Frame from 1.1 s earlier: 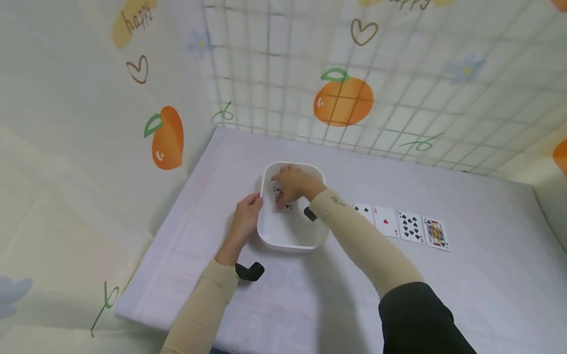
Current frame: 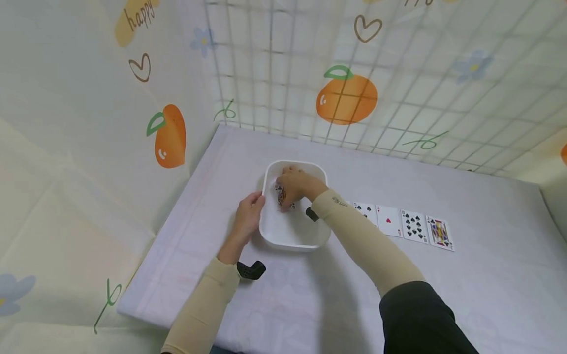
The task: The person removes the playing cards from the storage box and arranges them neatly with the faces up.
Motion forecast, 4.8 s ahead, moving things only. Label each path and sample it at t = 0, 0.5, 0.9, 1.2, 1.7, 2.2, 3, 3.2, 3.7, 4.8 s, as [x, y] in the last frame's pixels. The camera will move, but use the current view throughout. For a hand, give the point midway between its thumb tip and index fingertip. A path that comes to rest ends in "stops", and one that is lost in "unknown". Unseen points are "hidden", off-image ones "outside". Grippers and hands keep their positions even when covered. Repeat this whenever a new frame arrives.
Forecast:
black-suit playing card: [284, 197] [285, 196] [286, 195] [286, 193] [293, 188] [306, 185] [338, 184] [352, 186] [372, 192] [415, 208]
right hand: [296, 198] [297, 198] [300, 197] [300, 196] [308, 192] [320, 188] [351, 187] [364, 189] [383, 193] [427, 211]

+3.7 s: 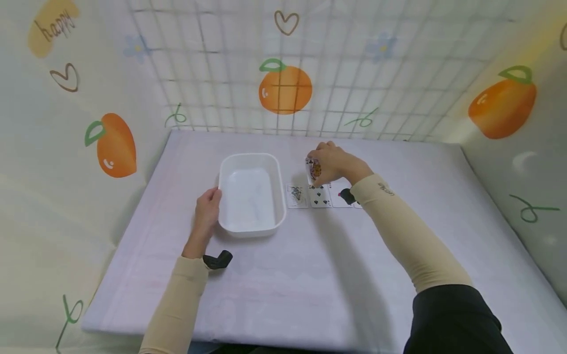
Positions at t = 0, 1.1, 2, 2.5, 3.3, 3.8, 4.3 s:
black-suit playing card: [315, 171] [354, 180] [384, 191] [398, 196] [402, 198] stops
right hand: [327, 172] [366, 181] [394, 192] [406, 196] [409, 199] stops

